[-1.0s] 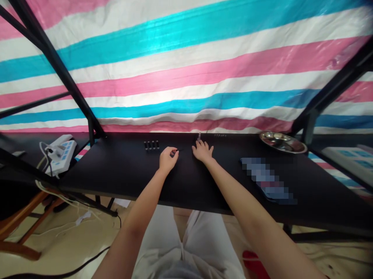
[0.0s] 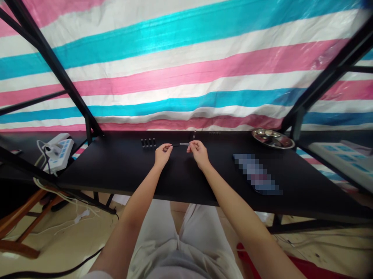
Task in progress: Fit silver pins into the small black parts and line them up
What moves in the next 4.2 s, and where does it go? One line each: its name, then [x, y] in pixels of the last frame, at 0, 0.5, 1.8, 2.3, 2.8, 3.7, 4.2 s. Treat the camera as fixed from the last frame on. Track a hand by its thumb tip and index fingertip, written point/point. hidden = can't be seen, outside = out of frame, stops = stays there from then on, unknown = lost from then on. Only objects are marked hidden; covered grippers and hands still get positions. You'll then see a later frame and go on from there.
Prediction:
small black part: [168, 146] [168, 148] hidden hidden hidden hidden [158, 141]
silver pin: [184, 144] [184, 146] [160, 144] stops
left hand: [172, 147]/[172, 146] [173, 147]/[173, 145] [162, 136]/[161, 138] [160, 136]/[160, 139] [158, 136]/[159, 138] [159, 138]/[162, 138] [177, 149]/[178, 150]

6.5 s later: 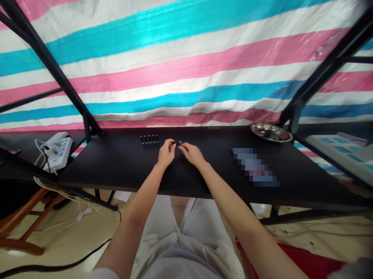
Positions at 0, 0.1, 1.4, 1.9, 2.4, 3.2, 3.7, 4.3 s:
small black part: [173, 144] [173, 144] [177, 147] [178, 148] [181, 147] [164, 138] stops
silver pin: [180, 143] [180, 144] [181, 147] [182, 148] [174, 146] [163, 143] stops
left hand: [175, 145]/[174, 142] [173, 144]/[173, 140] [176, 146]/[176, 139] [179, 149]/[180, 145] [180, 149]/[179, 146] [148, 141]/[150, 141] [150, 141]/[152, 141] [178, 153]/[178, 147]
right hand: [180, 147]/[180, 149] [181, 147]/[180, 148] [182, 148]/[182, 136] [183, 149]/[182, 137] [182, 150]/[180, 140] [163, 142]/[164, 143] [161, 142]/[163, 141] [184, 150]/[183, 144]

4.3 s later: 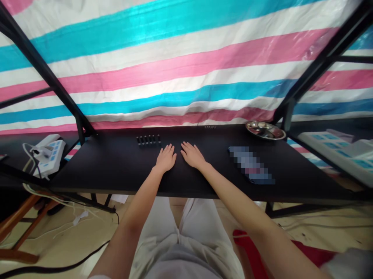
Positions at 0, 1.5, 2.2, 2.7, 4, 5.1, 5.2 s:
small black part: [159, 138] [159, 138] [157, 139] [168, 146] [170, 145] [170, 148] [170, 148]
silver pin: [159, 142] [159, 142] [157, 143] hidden [175, 144] stops
left hand: [176, 154]/[175, 147] [169, 149]/[171, 147] [150, 144]/[154, 144] [168, 146]/[167, 145] [168, 146]/[170, 145] [165, 142]/[169, 156] [166, 142]/[169, 156]
right hand: [182, 151]/[180, 144] [182, 151]/[180, 146] [158, 143]/[159, 143] [172, 148]/[169, 146] [177, 139]/[178, 149] stops

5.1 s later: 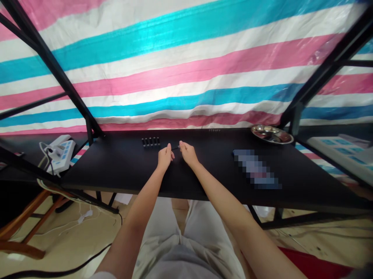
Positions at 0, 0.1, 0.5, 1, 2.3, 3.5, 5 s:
silver pin: [178, 147] [179, 147] [178, 146] [175, 145] [174, 151] [195, 131] [195, 133]
right hand: [180, 142]/[182, 151] [181, 142]/[182, 151] [180, 144]/[180, 150] [177, 148]/[175, 144] [172, 153]/[172, 155] [192, 132]/[193, 133] [194, 138]/[194, 135]

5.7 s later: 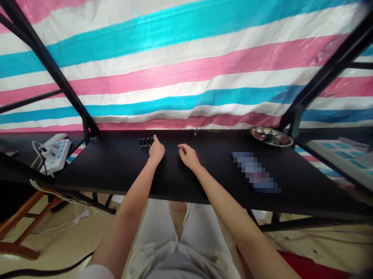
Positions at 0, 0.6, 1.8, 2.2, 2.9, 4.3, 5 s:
small black part: [156, 140] [169, 145] [170, 147] [168, 146] [171, 149] [173, 152] hidden
silver pin: [166, 144] [176, 143] [181, 145] [183, 143] [177, 150] [180, 148] [194, 133]
left hand: [161, 144]/[155, 135] [170, 146]/[169, 145] [176, 148]/[171, 146] [172, 146]/[169, 146] [174, 147]/[171, 148] [177, 154]/[176, 150] [175, 154]/[177, 155]
right hand: [180, 150]/[177, 147] [181, 147]/[180, 146] [185, 143]/[184, 148] [189, 141]/[188, 147] [178, 147]/[178, 150] [181, 150]/[183, 151] [190, 136]/[192, 137]

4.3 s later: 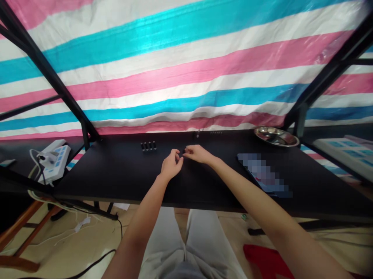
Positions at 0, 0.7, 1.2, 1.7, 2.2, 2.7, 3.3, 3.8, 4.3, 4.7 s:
silver pin: [184, 152] [197, 135] [197, 136] [198, 137] stops
small black part with silver pin: [154, 145] [154, 145] [154, 145] [154, 145] [154, 145] [154, 145] [154, 144] [166, 148] [178, 150] [181, 153]
left hand: [181, 159]/[180, 154] [179, 159]/[182, 159] [179, 158]/[181, 159] [179, 158]/[181, 159] [179, 158]/[181, 159] [171, 155]/[169, 148] [158, 148]/[152, 137] [164, 146]/[165, 145] [177, 151]/[176, 149] [180, 153]/[179, 152]
right hand: [185, 154]/[188, 155] [193, 138]/[195, 140] [193, 139]/[194, 139] [196, 140]/[198, 141] [196, 139]/[198, 138] [199, 140]/[203, 135] [199, 147]/[197, 144] [194, 148]/[192, 146] [188, 148]/[187, 155] [188, 150]/[189, 159]

